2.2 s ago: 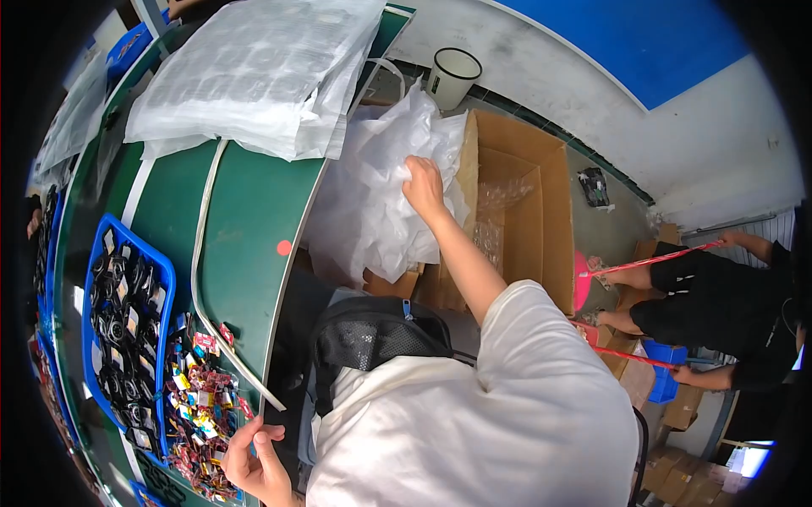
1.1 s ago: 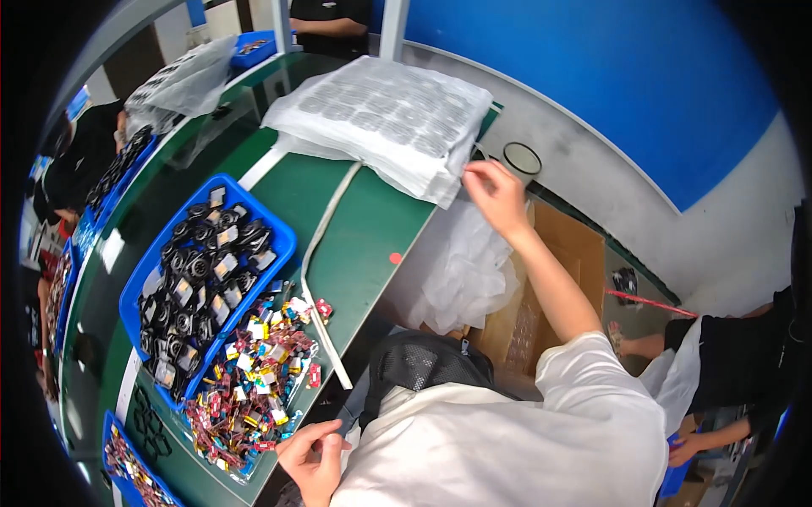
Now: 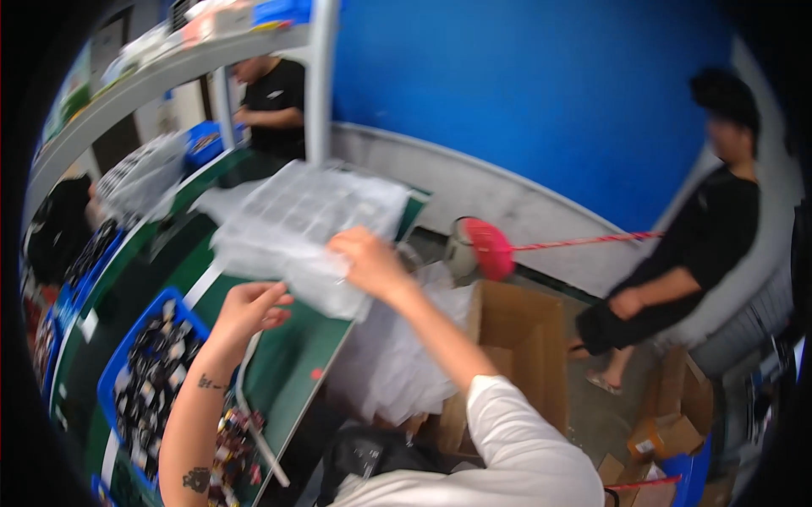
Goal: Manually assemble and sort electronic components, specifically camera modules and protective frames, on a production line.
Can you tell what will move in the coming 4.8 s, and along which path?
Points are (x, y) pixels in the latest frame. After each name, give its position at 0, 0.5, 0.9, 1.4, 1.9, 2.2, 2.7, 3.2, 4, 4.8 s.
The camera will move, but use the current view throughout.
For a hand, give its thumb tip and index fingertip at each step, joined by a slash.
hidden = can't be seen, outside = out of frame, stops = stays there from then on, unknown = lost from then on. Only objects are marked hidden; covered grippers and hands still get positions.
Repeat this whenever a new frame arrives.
translucent white packaging bag: (317, 226) (304, 205) (289, 208) (294, 185) (296, 132) (235, 140) (126, 273) (118, 354) (101, 357) (65, 311)
batch of black watch cases: (317, 209) hidden hidden hidden (318, 171) (260, 203) (182, 305) (157, 378) (135, 404) (161, 376)
left hand: (277, 288)/(282, 293) (263, 231)/(245, 226) (244, 249)/(225, 208) (236, 171)/(235, 168) (223, 108)/(224, 109) (155, 107)/(153, 111) (54, 314)/(52, 289) (78, 315)/(80, 302) (39, 300)/(38, 287) (41, 316)/(52, 275)
right hand: (341, 257)/(331, 251) (328, 213)/(322, 206) (321, 208)/(321, 202) (318, 148)/(314, 142) (307, 55)/(317, 62) (267, 39)/(284, 41) (52, 182)/(64, 168) (106, 263)/(122, 244) (71, 191)/(66, 200) (68, 340)/(68, 308)

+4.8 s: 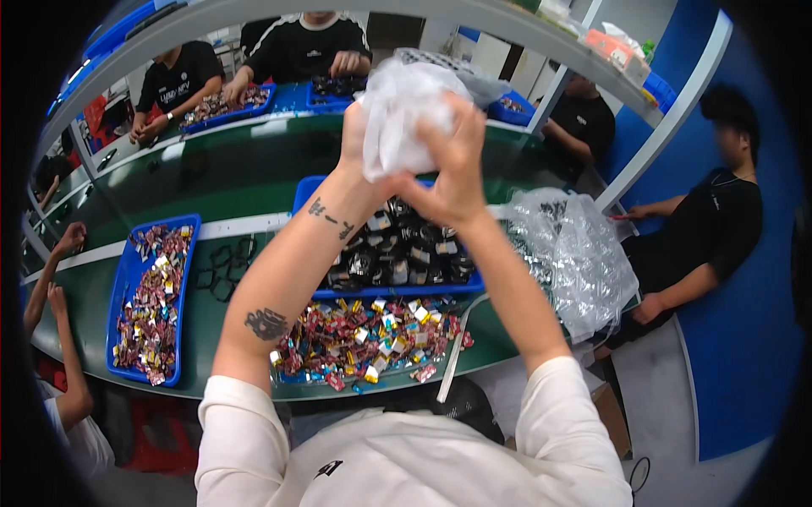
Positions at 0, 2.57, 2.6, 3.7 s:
translucent white packaging bag: (406, 114) (542, 400) (541, 399) (535, 402)
left hand: (403, 89)/(445, 86) (390, 167)/(402, 164) (389, 178)/(401, 173) (365, 282)/(391, 246)
right hand: (435, 143)/(433, 122) (539, 409)/(550, 415) (543, 407)/(551, 411) (780, 377)/(773, 391)

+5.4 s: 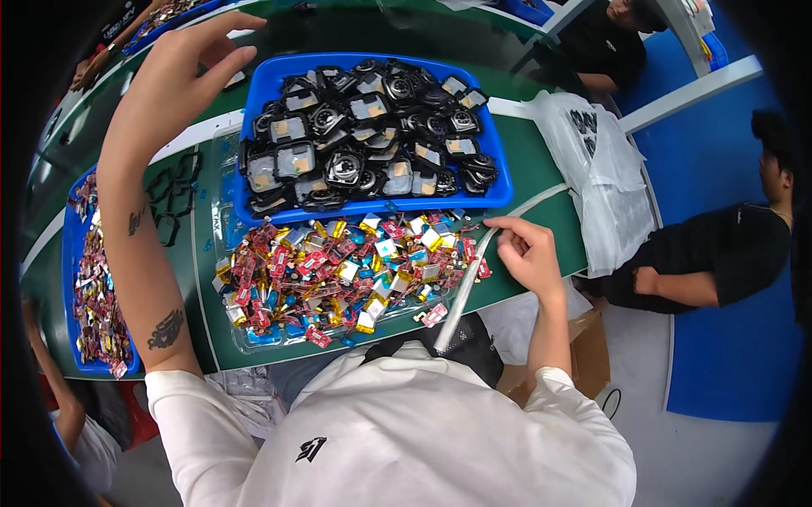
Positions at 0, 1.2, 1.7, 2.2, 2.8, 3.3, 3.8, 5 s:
long white strap: (488, 234) (532, 182) stops

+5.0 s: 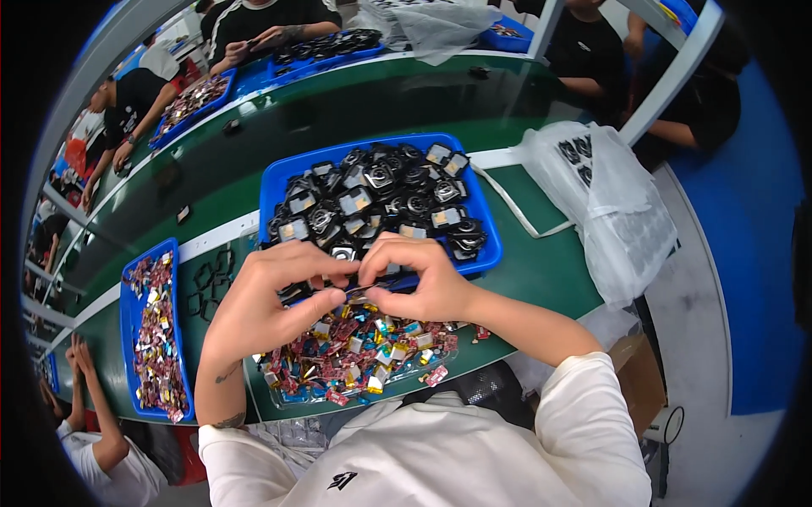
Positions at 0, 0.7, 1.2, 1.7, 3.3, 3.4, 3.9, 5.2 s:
red circuit board with battery: (354, 293) (339, 285) (345, 276) (330, 283) (335, 272) (329, 270) (297, 251) (333, 270)
left hand: (337, 299)/(351, 264) (320, 289)/(316, 281) (330, 286)/(319, 274) (341, 286)/(334, 280) (358, 279)/(353, 278) (353, 272)/(348, 271) (323, 249)/(320, 252) (353, 266)/(350, 261)
right hand: (376, 297)/(372, 286) (361, 287)/(359, 276) (358, 285)/(357, 274) (368, 287)/(356, 273) (388, 256)/(392, 240) (394, 242)/(398, 227) (387, 240)/(377, 227) (374, 271)/(361, 251)

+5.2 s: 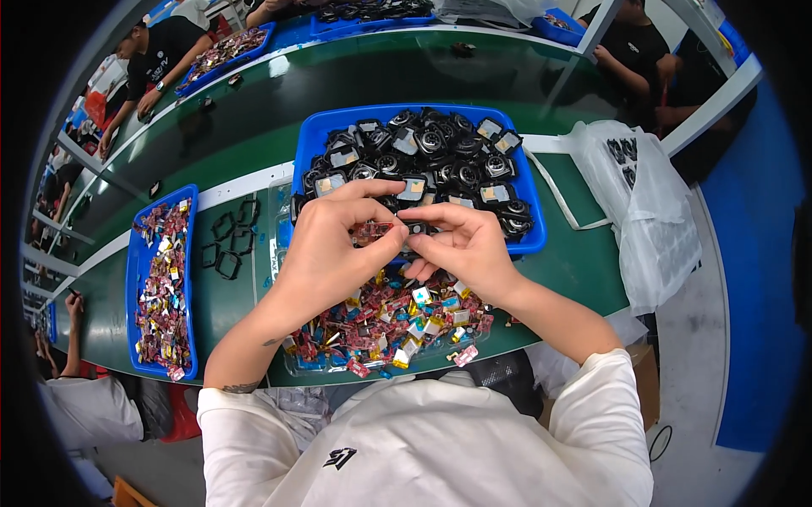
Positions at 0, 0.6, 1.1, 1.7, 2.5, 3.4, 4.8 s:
red circuit board with battery: (373, 232) (373, 235) (398, 219) (424, 229) (419, 229) (276, 144) (212, 168)
black watch case: (422, 233) (415, 236) (428, 222) (444, 222) (431, 221) (264, 153) (202, 173)
left hand: (396, 230)/(393, 225) (393, 229)/(389, 226) (402, 223)/(398, 211) (418, 240)/(414, 245) (416, 228)/(408, 225) (254, 141)/(262, 121) (389, 247)/(402, 230)
right hand: (416, 238)/(402, 216) (412, 242)/(398, 218) (434, 215)/(421, 200) (434, 219)/(435, 201) (435, 224)/(439, 204) (420, 277)/(419, 258) (419, 229)/(403, 230)

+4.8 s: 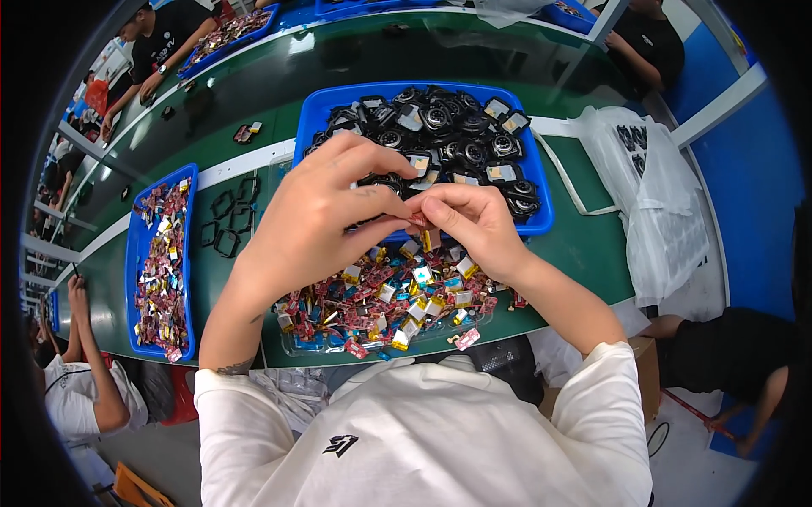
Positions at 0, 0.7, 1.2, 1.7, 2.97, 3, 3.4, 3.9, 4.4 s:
red circuit board with battery: (420, 222) (384, 207) (382, 207) (361, 195) (410, 193) (411, 193) (419, 208) (423, 200) (418, 198)
black watch case: hidden hidden hidden (413, 206) (429, 192) (428, 190) (435, 195) (443, 195) (434, 192)
left hand: (389, 225)/(403, 206) (401, 213)/(396, 200) (408, 217)/(402, 211) (387, 197)/(383, 196) (406, 202)/(400, 193) (408, 205)/(401, 197) (407, 213)/(399, 212) (413, 204)/(403, 196) (401, 206)/(392, 195)
right hand: (421, 206)/(405, 207) (427, 205)/(423, 198) (434, 204)/(431, 213) (420, 224)/(424, 199) (436, 190)/(444, 177) (435, 190)/(445, 176) (432, 195)/(424, 177) (435, 200)/(436, 181) (436, 194)/(437, 178)

